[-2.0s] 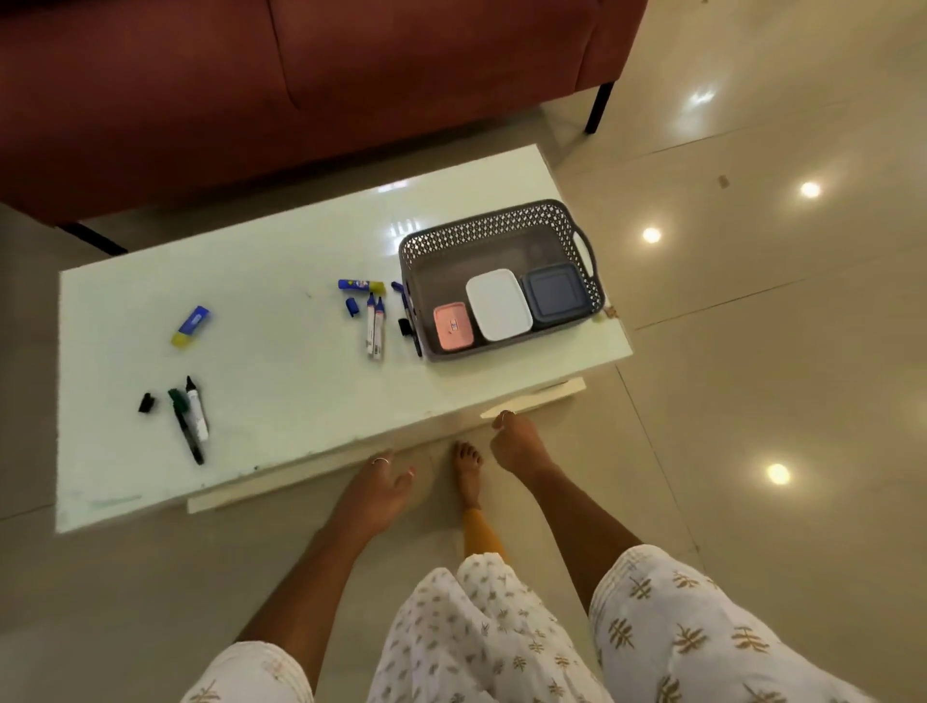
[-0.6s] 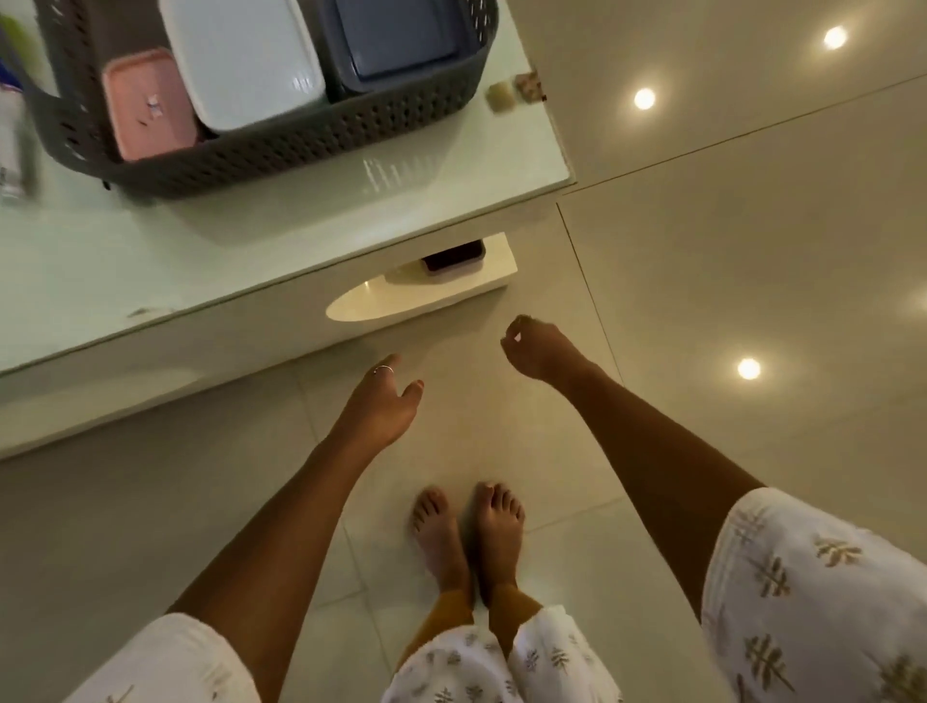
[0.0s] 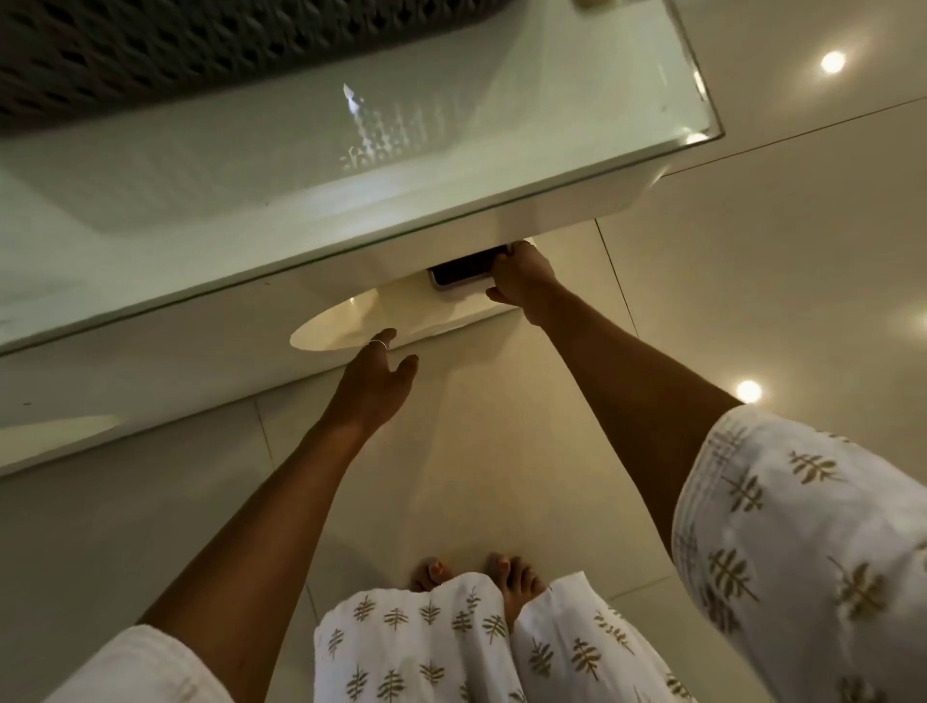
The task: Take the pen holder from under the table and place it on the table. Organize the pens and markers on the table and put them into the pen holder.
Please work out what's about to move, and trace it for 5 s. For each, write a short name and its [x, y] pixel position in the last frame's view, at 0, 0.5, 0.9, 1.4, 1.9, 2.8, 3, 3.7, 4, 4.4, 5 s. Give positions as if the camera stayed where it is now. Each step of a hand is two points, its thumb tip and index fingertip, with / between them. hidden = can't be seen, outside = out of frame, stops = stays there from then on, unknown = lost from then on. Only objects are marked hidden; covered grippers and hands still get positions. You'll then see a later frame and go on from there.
mauve plastic pen holder: [468, 270] [464, 375] outside hidden outside outside stops
left hand: [412, 353]/[393, 323] [342, 449]/[316, 416] outside unknown
right hand: [501, 265]/[497, 262] [530, 387]/[530, 386] outside/[437, 663] unknown

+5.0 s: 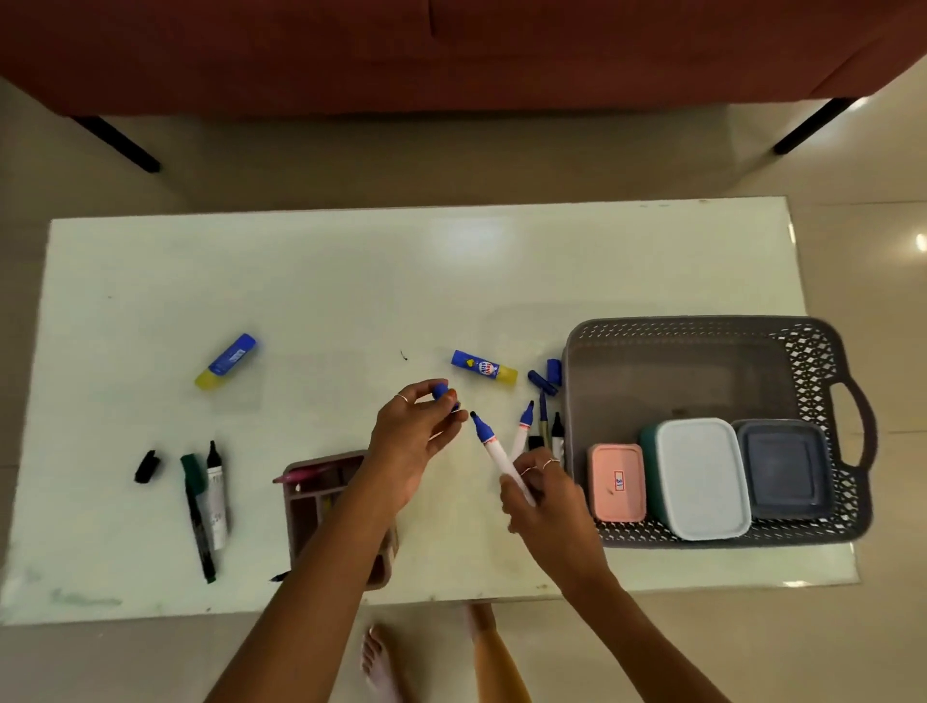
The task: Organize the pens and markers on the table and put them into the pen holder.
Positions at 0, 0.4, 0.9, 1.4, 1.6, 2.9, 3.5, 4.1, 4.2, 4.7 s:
white marker with blue tip: [501, 458] [423, 484] [345, 522] [282, 578] [267, 596] [308, 519] [308, 501] [311, 510] stops
blue marker cap: [442, 394] [369, 432] [279, 480] [237, 561] [223, 577] [321, 522] [294, 494] stops
white marker with blue tip: [521, 432] [521, 432] [521, 432] [521, 432] [521, 432] [521, 432] [521, 432] [521, 432] [524, 426] [515, 477]
left hand: [451, 396]/[452, 383] [357, 417]/[364, 408] [265, 465]/[267, 455] [226, 516]/[219, 541] [209, 536]/[203, 555] [242, 566]/[261, 550] [245, 585]/[265, 567] [250, 575]/[267, 553] [253, 574]/[267, 553] [246, 543]/[248, 509]
right hand: [500, 477]/[508, 475] [411, 508]/[425, 508] [316, 559]/[339, 544] [229, 600]/[264, 567] [209, 620]/[254, 579] [282, 532]/[277, 524] [294, 504]/[299, 471] [484, 483]/[492, 456] [490, 477]/[502, 455] [507, 538]/[517, 487]

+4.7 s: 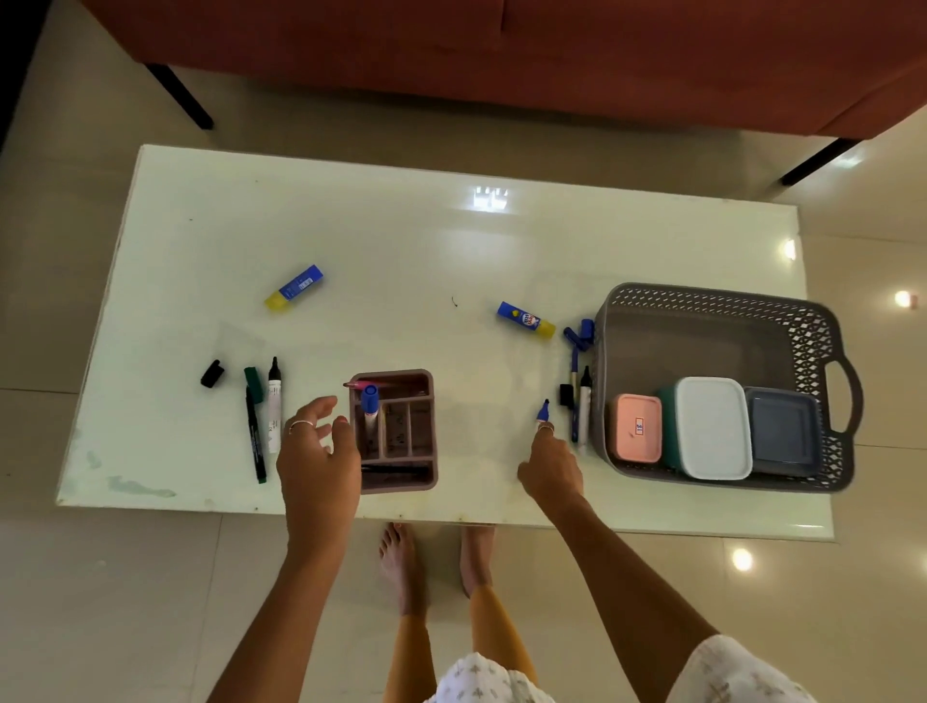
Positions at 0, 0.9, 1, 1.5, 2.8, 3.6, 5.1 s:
white marker with blue tip: [542, 423] [560, 429] [558, 428] [584, 410] [428, 447] [365, 473] [367, 437]
blue marker cap: [587, 330] [587, 330] [587, 329] [578, 298] [388, 379] [346, 446] [364, 424]
left hand: [335, 418]/[335, 394] [574, 334]/[580, 306] [577, 337]/[582, 312] [587, 304]/[575, 281] [390, 379]/[383, 362] [343, 416]/[339, 419] [295, 464]/[314, 461]
right hand: [536, 467]/[546, 427] [537, 454]/[555, 429] [533, 453]/[552, 428] [562, 441]/[581, 410] [436, 476]/[433, 421] [355, 496]/[363, 446] [361, 434]/[368, 409]

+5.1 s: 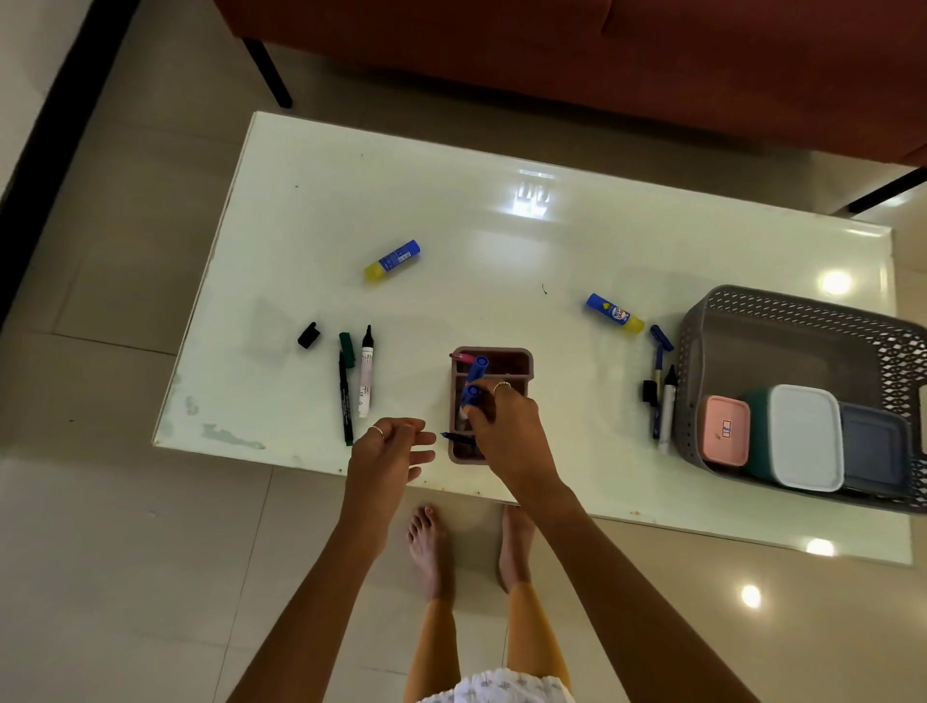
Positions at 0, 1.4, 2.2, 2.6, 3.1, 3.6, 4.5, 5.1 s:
white marker with black tip: [668, 406] [654, 401] [645, 431] [654, 429] [654, 423] [624, 423] [525, 451] [477, 485]
black marker cap: [649, 390] [649, 390] [649, 390] [641, 383] [621, 375] [604, 352] [511, 400] [471, 438]
left hand: [408, 425]/[425, 424] [545, 397]/[562, 403] [601, 387]/[602, 382] [648, 385]/[641, 356] [626, 375]/[617, 360] [603, 344]/[612, 339] [504, 378]/[520, 376] [463, 414]/[482, 409]
right hand: [468, 403]/[473, 381] [648, 440]/[652, 436] [638, 461]/[640, 462] [642, 453]/[641, 456] [640, 449]/[640, 456] [614, 468]/[620, 479] [532, 480]/[523, 482] [474, 514]/[458, 504]

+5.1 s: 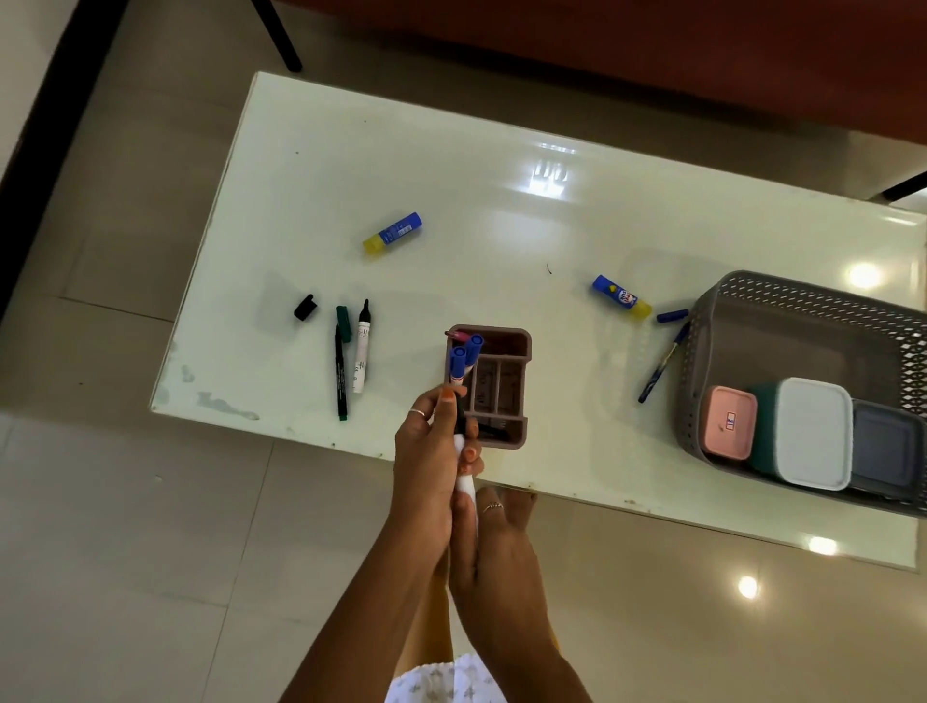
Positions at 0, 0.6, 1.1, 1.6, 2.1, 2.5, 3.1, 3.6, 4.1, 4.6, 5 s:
white marker with black tip: [463, 465] [526, 400] [501, 375] [495, 368] stops
black marker cap: [459, 417] [567, 374] [518, 363] [511, 352] stops
white marker with black tip: [361, 346] [361, 346] [361, 346] [361, 346] [361, 346] [361, 346] [373, 354] [357, 347] [444, 349] [509, 384] [527, 375]
black marker cap: [304, 307] [304, 307] [304, 307] [304, 307] [304, 307] [304, 307] [311, 304] [317, 303] [407, 297] [482, 339] [519, 352]
left hand: [452, 393]/[472, 388] [412, 365]/[412, 349] [373, 394]/[376, 376] [350, 383]/[352, 370] [277, 356]/[285, 345] [221, 334]/[229, 325] [313, 303]/[304, 293] [326, 301]/[320, 285] [420, 307]/[419, 278] [471, 346]/[507, 316] [520, 329]/[532, 326]
right hand: [455, 494]/[442, 483] [512, 399]/[508, 398] [493, 372]/[495, 369] [521, 331]/[523, 323] [357, 299]/[357, 300] [357, 334]/[383, 302] [368, 340]/[388, 307] [349, 330]/[363, 301] [436, 351]/[431, 313] [502, 371]/[497, 358] [522, 364]/[505, 407]

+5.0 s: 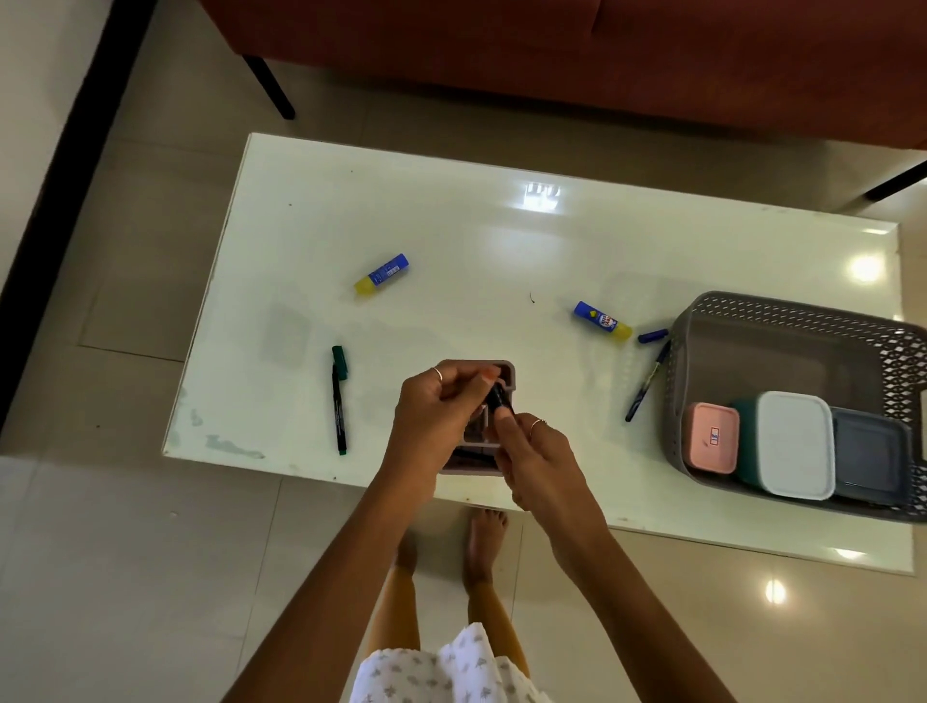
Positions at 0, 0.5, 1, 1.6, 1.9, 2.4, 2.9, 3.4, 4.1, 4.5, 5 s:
white marker with black tip: [504, 412] [544, 502] [517, 442] [480, 423] [478, 422] [481, 412] [484, 403] stops
black marker cap: [494, 391] [531, 438] [534, 375] [502, 408] [492, 414] [494, 385] stops
thin dark green pen: [339, 415] [339, 415] [339, 415] [339, 415] [339, 415] [339, 415] [338, 399] [375, 456] [383, 441] [391, 479] [446, 488]
green pen cap: [339, 362] [339, 362] [339, 362] [339, 362] [339, 362] [339, 362] [339, 362] [339, 358] [375, 389] [387, 394] [421, 420]
left hand: [493, 370]/[503, 367] [445, 419]/[459, 411] [413, 414]/[425, 410] [367, 433]/[382, 427] [365, 439]/[379, 434] [318, 436]/[333, 431] [270, 431]/[273, 423] [335, 357]/[319, 339] [372, 383]/[374, 369] [380, 389]/[389, 371] [422, 419]/[424, 397]
right hand: [497, 403]/[482, 445] [529, 406]/[529, 488] [531, 381]/[502, 411] [478, 410]/[482, 404] [475, 419]/[485, 401] [376, 405]/[377, 379] [337, 415]/[353, 416] [372, 475]/[374, 483] [373, 456]/[379, 475] [380, 499]/[391, 518] [436, 491]/[444, 503]

